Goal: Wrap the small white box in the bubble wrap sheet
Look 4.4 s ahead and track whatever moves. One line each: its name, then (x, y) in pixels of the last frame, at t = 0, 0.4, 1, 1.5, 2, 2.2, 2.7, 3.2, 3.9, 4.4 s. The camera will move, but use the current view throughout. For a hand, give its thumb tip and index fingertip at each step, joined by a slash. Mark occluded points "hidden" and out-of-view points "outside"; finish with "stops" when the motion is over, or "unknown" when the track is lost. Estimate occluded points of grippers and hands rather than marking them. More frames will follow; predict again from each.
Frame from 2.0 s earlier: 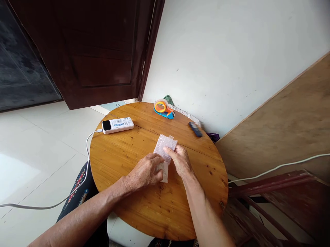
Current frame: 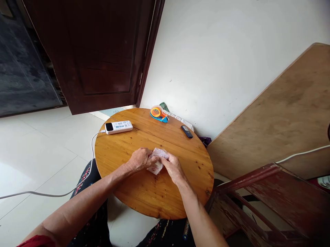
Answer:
left hand: (157, 157)/(150, 161) (158, 160)/(156, 145) (159, 158)/(157, 144) (157, 157)/(156, 144) (157, 155)/(155, 143) (155, 161)/(155, 144) (155, 160)/(155, 145) (154, 159)/(157, 147) (155, 158)/(158, 152) (154, 159)/(158, 152)
right hand: (157, 156)/(156, 154) (160, 149)/(156, 150) (162, 150)/(158, 151) (161, 150)/(158, 153) (159, 150)/(155, 152) (159, 150)/(155, 151) (160, 151)/(156, 150) (160, 152)/(156, 150) (158, 158)/(154, 154) (160, 161)/(162, 145)

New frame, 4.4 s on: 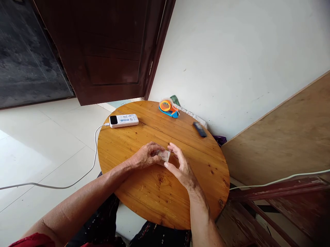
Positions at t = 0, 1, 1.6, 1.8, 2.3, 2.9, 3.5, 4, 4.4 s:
right hand: (166, 162)/(170, 144) (167, 161)/(164, 155) (165, 160)/(165, 155) (166, 160)/(165, 155) (167, 161)/(164, 155) (166, 161)/(164, 150) (166, 160)/(164, 152) (166, 159)/(166, 145) (164, 159)/(164, 151)

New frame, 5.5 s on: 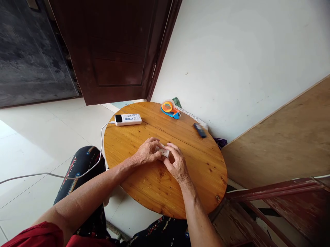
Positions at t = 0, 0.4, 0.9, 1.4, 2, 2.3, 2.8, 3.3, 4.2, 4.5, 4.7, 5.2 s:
left hand: (159, 153)/(162, 148) (160, 153)/(163, 148) (159, 150)/(163, 148) (160, 151)/(163, 148) (160, 151)/(163, 148) (157, 150)/(161, 146) (155, 150)/(161, 145) (154, 148)/(161, 144) (155, 149)/(161, 144) (156, 149)/(161, 145) stops
right hand: (164, 156)/(164, 149) (164, 156)/(164, 148) (165, 156)/(164, 150) (164, 156)/(164, 149) (164, 156)/(165, 149) (165, 156)/(165, 149) (165, 155)/(165, 149) (164, 155)/(165, 149) (167, 154)/(167, 148) (167, 152)/(166, 151) (169, 151)/(166, 152) (168, 154)/(167, 150)

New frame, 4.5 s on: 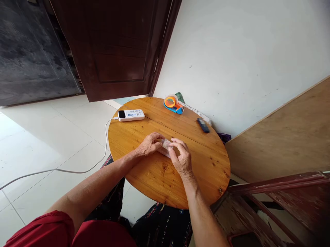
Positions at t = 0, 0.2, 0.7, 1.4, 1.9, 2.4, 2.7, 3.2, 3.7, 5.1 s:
pink bubble wrap sheet: (166, 147) (166, 147) (167, 148) (167, 148) (171, 146) (170, 148) (169, 148) (171, 146) (171, 142) (163, 153)
left hand: (160, 144)/(165, 140) (161, 144)/(165, 140) (162, 146)/(165, 140) (168, 149)/(165, 134) (170, 157)/(171, 133) (168, 143)/(168, 142) (169, 137)/(171, 135) (168, 131)/(170, 130) (164, 127)/(162, 126) (154, 126)/(154, 122)
right hand: (171, 147)/(169, 146) (173, 146)/(170, 147) (171, 149)/(170, 145) (177, 142)/(174, 143) (182, 125)/(180, 128) (183, 128)/(181, 130) (178, 131)/(178, 138) (175, 131)/(178, 140) (181, 130)/(180, 135) (185, 137)/(184, 142)

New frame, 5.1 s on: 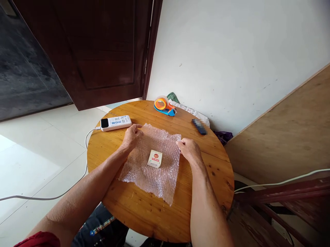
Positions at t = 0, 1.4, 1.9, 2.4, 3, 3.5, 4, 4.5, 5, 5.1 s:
small white box: (155, 159) (155, 159) (199, 152) (196, 157) stops
left hand: (141, 133)/(142, 128) (157, 135)/(162, 135) unknown
right hand: (177, 142)/(177, 148) (179, 137)/(179, 137) (194, 156)/(199, 146) (164, 158)/(162, 149) (162, 151)/(165, 144) (165, 153)/(164, 146) (166, 153)/(167, 146) (169, 154)/(166, 147) stops

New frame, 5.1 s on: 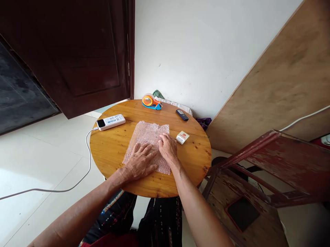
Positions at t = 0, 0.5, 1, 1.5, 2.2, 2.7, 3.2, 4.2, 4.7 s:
pink bubble wrap sheet: (149, 145) (150, 146) (148, 148) (150, 148) (149, 148) (150, 142) (150, 137) (153, 138) (154, 139)
small white box: (182, 137) (181, 136) (154, 140) (155, 141) (152, 145) (151, 144) hidden hidden hidden
left hand: (157, 166)/(158, 152) (158, 166)/(157, 153) (158, 167)/(158, 152) (145, 162)/(143, 144) (141, 166)/(144, 148) (139, 158)/(142, 161) (143, 144)/(144, 145) (151, 142)/(150, 144) (152, 142)/(150, 142)
right hand: (162, 140)/(158, 136) (176, 138)/(185, 127) (153, 140)/(156, 134) (154, 144)/(156, 135) (153, 150)/(151, 139) (153, 150)/(152, 137) (156, 146)/(156, 137) (158, 142)/(159, 144) (168, 139)/(166, 140)

